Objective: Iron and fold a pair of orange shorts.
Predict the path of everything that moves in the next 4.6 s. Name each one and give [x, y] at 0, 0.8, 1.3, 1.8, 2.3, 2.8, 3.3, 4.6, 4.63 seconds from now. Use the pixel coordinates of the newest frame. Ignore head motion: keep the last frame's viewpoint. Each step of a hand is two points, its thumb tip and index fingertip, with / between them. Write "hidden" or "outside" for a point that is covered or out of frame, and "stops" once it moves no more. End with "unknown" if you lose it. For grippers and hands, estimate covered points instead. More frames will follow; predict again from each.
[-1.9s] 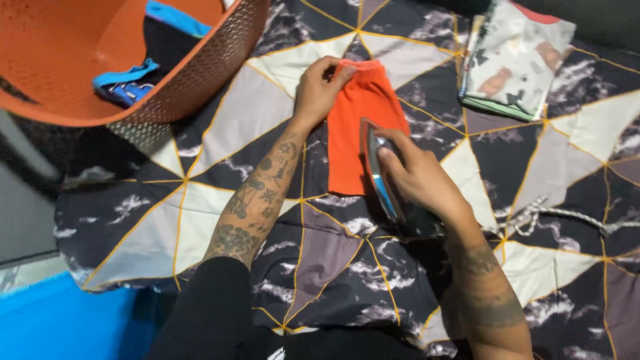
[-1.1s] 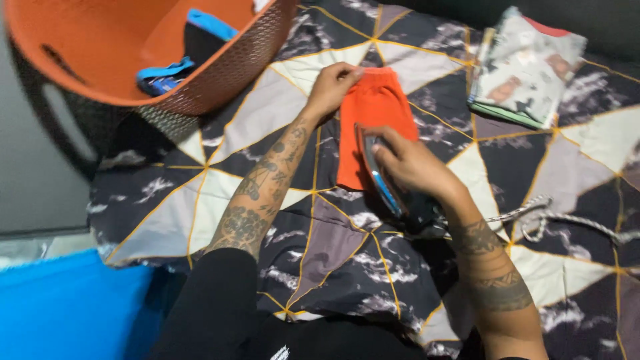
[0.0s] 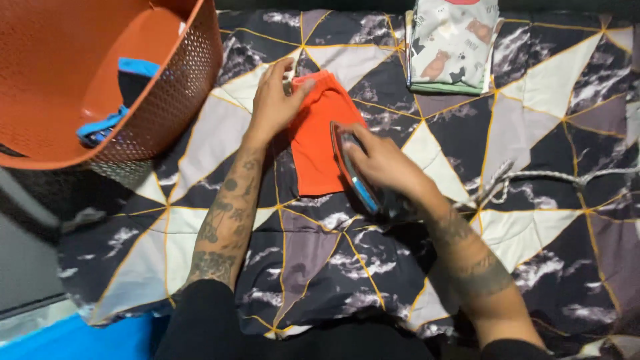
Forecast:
orange shorts: [324, 134] [315, 130] [328, 136] [328, 136] [328, 136] [304, 132] [297, 138] [324, 115] [322, 118]
grey and chrome clothes iron: [370, 174] [358, 137] [410, 177] [410, 158] [414, 159] [343, 161] [326, 144] [456, 172] [456, 172]
left hand: [310, 84]/[290, 60] [310, 85]/[297, 67] [348, 121]/[349, 102] [354, 153]/[357, 134] [351, 126]/[349, 122] [292, 89]/[285, 84] [287, 89]/[281, 84] [276, 68]/[290, 55] [271, 68]/[285, 56]
right hand: [348, 146]/[343, 133] [340, 102]/[339, 88] [409, 141]/[405, 126] [410, 128]/[409, 112] [412, 124]/[411, 110] [325, 128]/[323, 115] [309, 109]/[309, 96] [363, 160]/[351, 140] [367, 165]/[351, 143]

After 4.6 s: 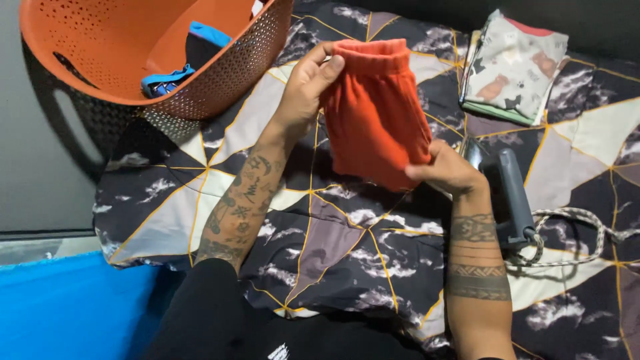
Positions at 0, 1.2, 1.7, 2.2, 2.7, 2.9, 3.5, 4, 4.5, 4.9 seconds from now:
orange shorts: [376, 115] [348, 110] [348, 111] [348, 111] [348, 111] [348, 111] [348, 111] [348, 111] [354, 122] [353, 120]
grey and chrome clothes iron: [498, 194] [498, 194] [490, 180] [452, 169] [370, 123] [396, 137] [446, 155] [442, 146] [399, 148] [405, 116]
left hand: [339, 60]/[354, 51] [307, 179]/[340, 134] [388, 143]/[390, 102] [348, 97]/[350, 74] [334, 96]/[332, 73] [339, 100]/[335, 75] [369, 153]/[393, 132] [405, 191]/[413, 134] [321, 102]/[304, 92] [321, 104]/[313, 84]
right hand: [408, 169]/[393, 147] [372, 155]/[367, 132] [453, 143]/[476, 118] [449, 155]/[458, 122] [362, 99]/[363, 68] [385, 114]/[390, 79] [450, 134]/[462, 99] [452, 132]/[466, 98] [401, 123]/[410, 92] [406, 86]/[416, 58]

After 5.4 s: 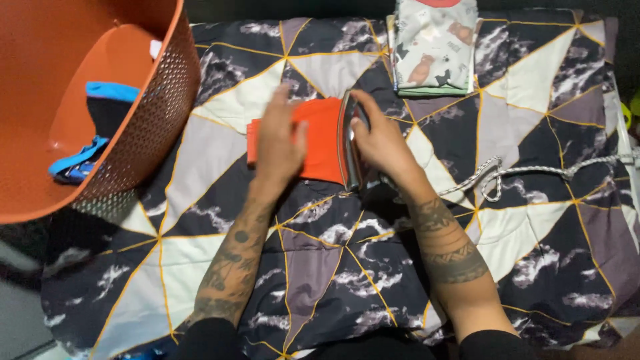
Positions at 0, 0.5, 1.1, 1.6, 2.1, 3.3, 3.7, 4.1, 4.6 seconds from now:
grey and chrome clothes iron: [360, 144] [358, 152] [363, 148] [370, 160] [368, 183] [369, 162] [363, 133] [424, 175] [449, 165]
left hand: [303, 125]/[297, 97] [240, 169]/[305, 133] [327, 139]/[328, 111] [332, 139]/[330, 109] [323, 136]/[320, 105] [322, 136]/[319, 108] [321, 136]/[319, 107] [324, 136]/[320, 107] [287, 137]/[262, 112]
right hand: [357, 122]/[357, 91] [351, 130]/[349, 102] [358, 121]/[359, 92] [362, 138]/[362, 108] [359, 161]/[358, 131] [362, 142]/[362, 110] [354, 108]/[356, 78] [420, 154]/[423, 119] [355, 140]/[360, 111]

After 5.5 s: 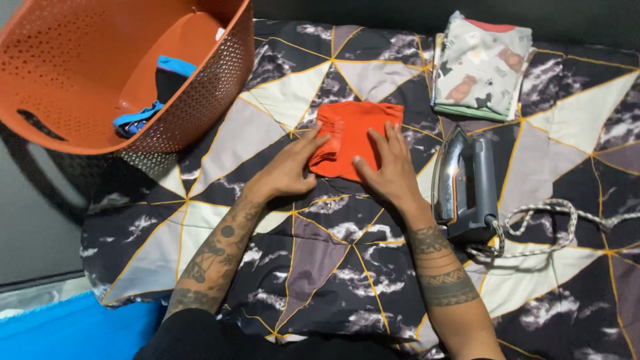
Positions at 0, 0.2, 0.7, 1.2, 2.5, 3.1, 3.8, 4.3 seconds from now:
grey and chrome clothes iron: [466, 186] [466, 186] [466, 186] [466, 186] [482, 191] [384, 153] [391, 168] [380, 151]
left hand: [313, 177]/[326, 135] [313, 163]/[322, 137] [317, 122]/[324, 119] [313, 108]/[307, 105] [335, 193]/[377, 156] [349, 133]/[349, 108] [356, 134]/[353, 108] [349, 131]/[346, 106]
right hand: [357, 161]/[372, 130] [357, 188]/[357, 138] [396, 148]/[404, 126] [393, 110]/[400, 98] [477, 173]/[495, 139] [385, 131]/[396, 95] [390, 152]/[397, 118] [378, 127]/[382, 93]

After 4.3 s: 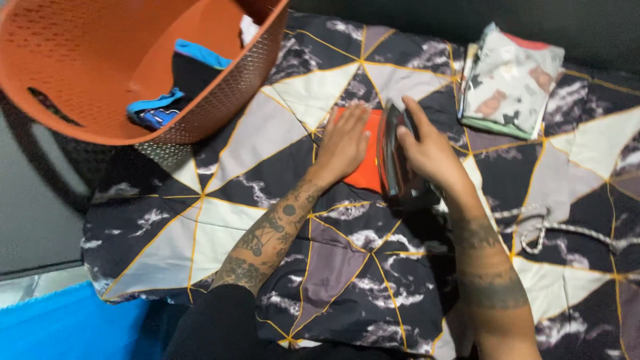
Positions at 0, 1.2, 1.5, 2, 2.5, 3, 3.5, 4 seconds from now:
orange shorts: [368, 150] [368, 150] [368, 150] [368, 150] [383, 138] [371, 111] [357, 163] [355, 172]
grey and chrome clothes iron: [404, 156] [420, 184] [406, 154] [413, 171] [449, 157] [454, 160] [456, 160] [463, 164]
left hand: [367, 132]/[365, 106] [369, 135]/[367, 107] [366, 133]/[364, 105] [357, 128]/[349, 101] [353, 119]/[337, 112] [379, 84]/[378, 66] [390, 128]/[374, 126] [400, 163]/[403, 129]
right hand: [402, 131]/[408, 96] [416, 167]/[420, 131] [406, 128]/[411, 95] [408, 152]/[410, 119] [450, 134]/[459, 103] [450, 144]/[458, 110] [453, 146]/[462, 110] [464, 144]/[477, 110]

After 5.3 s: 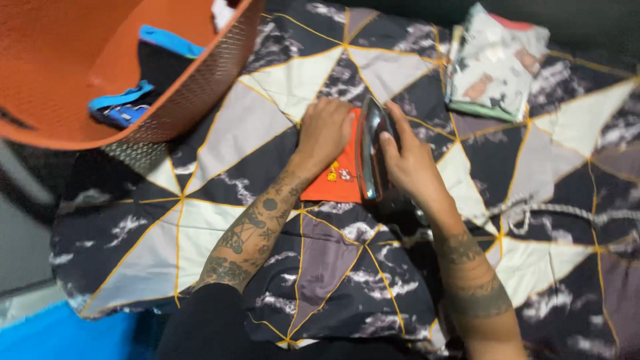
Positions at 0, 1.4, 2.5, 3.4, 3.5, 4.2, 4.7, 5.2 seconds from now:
orange shorts: [342, 160] [342, 160] [342, 160] [342, 160] [342, 160] [355, 146] [400, 118] [350, 85]
grey and chrome clothes iron: [384, 158] [382, 166] [375, 157] [366, 136] [365, 128] [437, 151] [444, 161] [439, 153]
left hand: [352, 118]/[349, 115] [337, 107]/[335, 103] [336, 105]/[340, 100] [327, 105]/[329, 85] [327, 102]/[325, 86] [360, 105]/[343, 95] [410, 90]/[398, 82] [327, 105]/[316, 96]
right hand: [384, 135]/[389, 101] [379, 141]/[382, 105] [372, 132]/[377, 98] [370, 111]/[377, 80] [368, 100]/[374, 69] [436, 126]/[441, 93] [443, 138]/[454, 110] [446, 134]/[452, 101]

